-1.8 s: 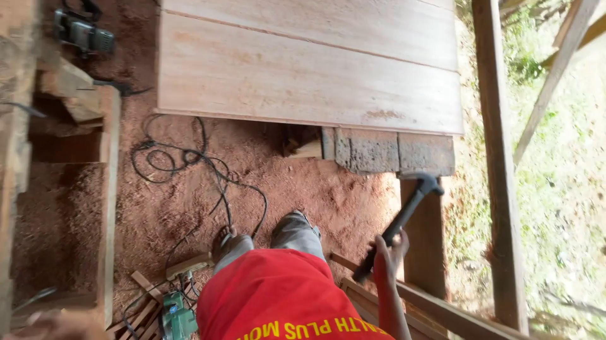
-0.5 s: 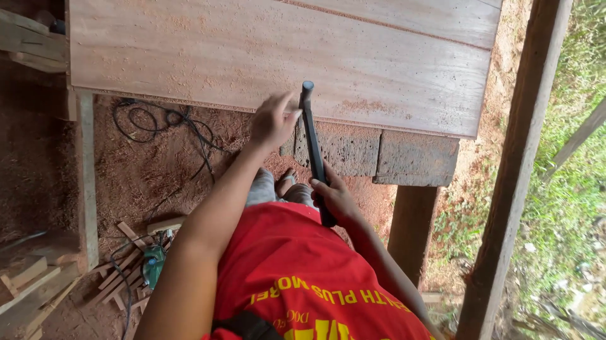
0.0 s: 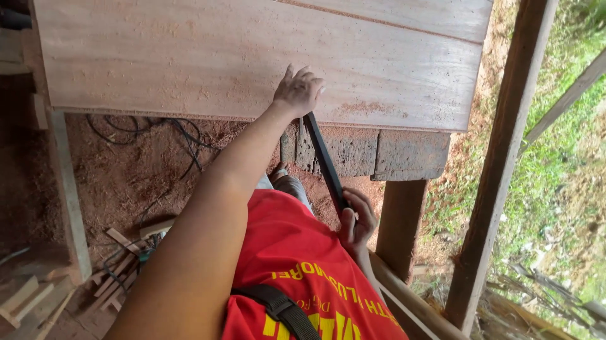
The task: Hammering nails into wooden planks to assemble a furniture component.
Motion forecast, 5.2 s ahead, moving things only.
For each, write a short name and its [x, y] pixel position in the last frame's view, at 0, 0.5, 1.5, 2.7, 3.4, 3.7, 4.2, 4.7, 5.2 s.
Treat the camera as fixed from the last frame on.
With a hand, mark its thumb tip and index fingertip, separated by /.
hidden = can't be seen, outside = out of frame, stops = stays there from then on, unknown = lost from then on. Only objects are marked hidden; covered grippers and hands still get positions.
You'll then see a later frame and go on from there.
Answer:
black claw hammer: [323, 156] [325, 130] [349, 97] [454, 153] [487, 159] [488, 157] [485, 145] [481, 162] [524, 149]
left hand: [321, 90]/[320, 83] [317, 78]/[319, 70] [307, 118]/[308, 116] [292, 136]/[293, 133] [387, 144]/[394, 141] [404, 129]/[402, 106] [402, 128]/[395, 95] [402, 129]/[395, 96] [404, 101]/[397, 87]
right hand: [346, 207]/[347, 192] [370, 148]/[356, 140] [403, 59]/[384, 62] [458, 196]/[458, 180] [484, 203]/[486, 188] [490, 195]/[491, 183] [490, 184]/[493, 171] [486, 202]/[489, 191] [549, 183]/[532, 184]

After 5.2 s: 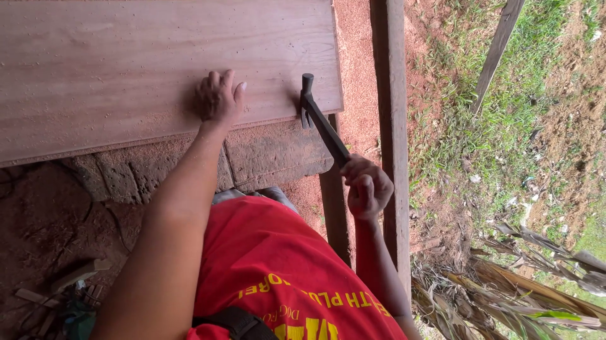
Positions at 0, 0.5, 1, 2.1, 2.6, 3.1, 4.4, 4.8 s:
black claw hammer: [327, 132] [336, 53] [352, 85] [347, 144] [307, 158] [315, 193] [304, 183] [305, 180]
left hand: [243, 89]/[230, 74] [242, 87]/[234, 76] [254, 95]/[250, 89] [261, 152]/[264, 148] [246, 164]/[245, 161] [260, 152]/[256, 151] [263, 154]/[260, 156] [261, 152]/[260, 156]
right hand: [360, 173]/[354, 176] [395, 18]/[385, 30] [431, 60]/[422, 69] [398, 177]/[394, 169] [301, 175]/[302, 175] [309, 219]/[321, 220] [303, 202]/[307, 195] [302, 198]/[308, 195]

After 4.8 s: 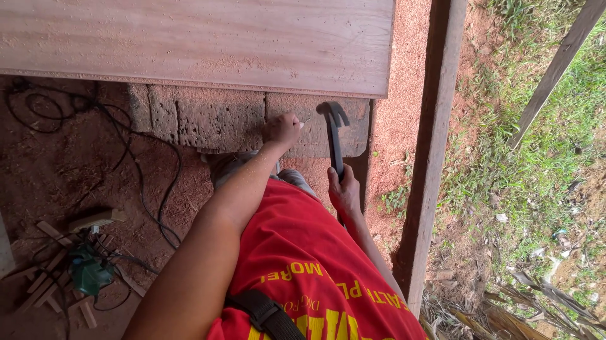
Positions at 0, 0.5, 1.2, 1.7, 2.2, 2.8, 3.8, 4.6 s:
black claw hammer: [336, 153] [334, 152] [337, 154] [328, 155] [328, 151] [329, 150] [350, 174] [344, 166]
left hand: [296, 121]/[295, 125] [296, 121]/[295, 125] [299, 124]/[294, 126] [299, 124]/[296, 125] [298, 124]/[294, 125] [298, 123]/[295, 125] [308, 130]/[306, 130] [306, 131]/[302, 131]
right hand: [329, 169]/[335, 170] [331, 170]/[337, 166] [334, 170]/[338, 170] [328, 171]/[335, 170] [327, 167]/[334, 171] [327, 169]/[334, 169] [343, 183]/[346, 187] [339, 181]/[343, 185]

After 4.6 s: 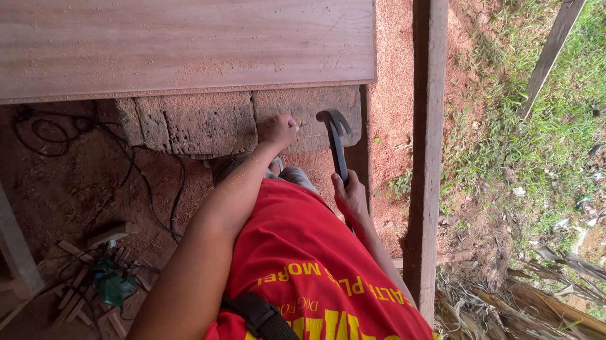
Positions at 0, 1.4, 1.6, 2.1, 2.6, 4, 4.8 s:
black claw hammer: [339, 159] [327, 155] [328, 157] [348, 173] stops
left hand: [298, 128]/[294, 128] [301, 131]/[293, 133] [300, 129]/[294, 130] [300, 133]/[303, 127] [282, 119]/[283, 105] [288, 121]/[288, 122] [307, 122]/[303, 123]
right hand: [335, 174]/[340, 178] [327, 172]/[336, 176] [329, 173]/[337, 174] [341, 182]/[346, 192] [339, 182]/[345, 190] [338, 183]/[343, 189] [335, 183]/[339, 192]

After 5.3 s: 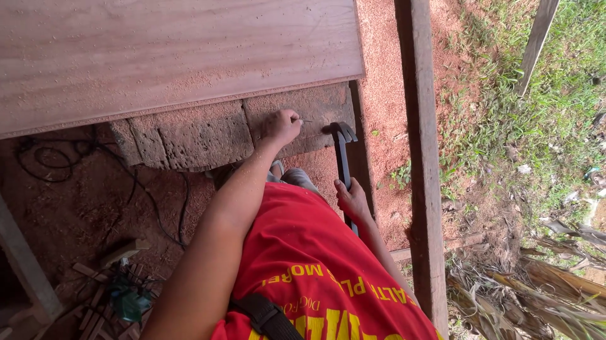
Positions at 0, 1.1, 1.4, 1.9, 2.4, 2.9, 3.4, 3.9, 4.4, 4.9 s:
black claw hammer: [344, 168] [342, 169] [344, 169] [343, 169] [336, 157] [329, 153] [331, 152] [326, 152] [330, 152] [328, 156]
left hand: [302, 122]/[299, 122] [309, 119]/[311, 117] [305, 120]/[305, 118] [296, 122]/[292, 119] stops
right hand: [336, 178]/[339, 186] [333, 180]/[337, 188] [336, 181]/[340, 188] [335, 180]/[339, 188] [331, 170]/[333, 179] [326, 168]/[333, 172] stops

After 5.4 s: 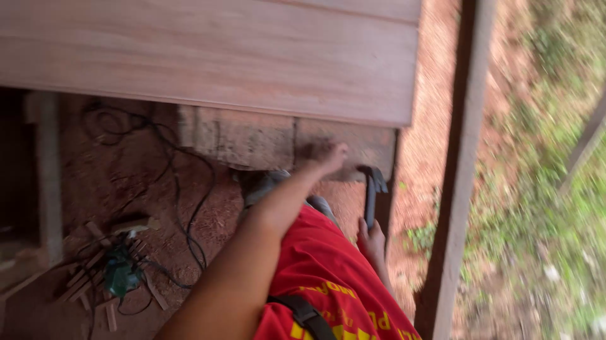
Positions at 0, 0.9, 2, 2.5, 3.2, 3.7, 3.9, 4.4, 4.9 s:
black claw hammer: [370, 203] [322, 186] hidden [49, 141] outside outside outside outside hidden
left hand: [347, 152]/[346, 148] [170, 241]/[172, 233] [92, 258]/[90, 253] [13, 228]/[17, 226] outside outside outside outside outside
right hand: [361, 215]/[363, 226] [310, 199]/[313, 204] unknown

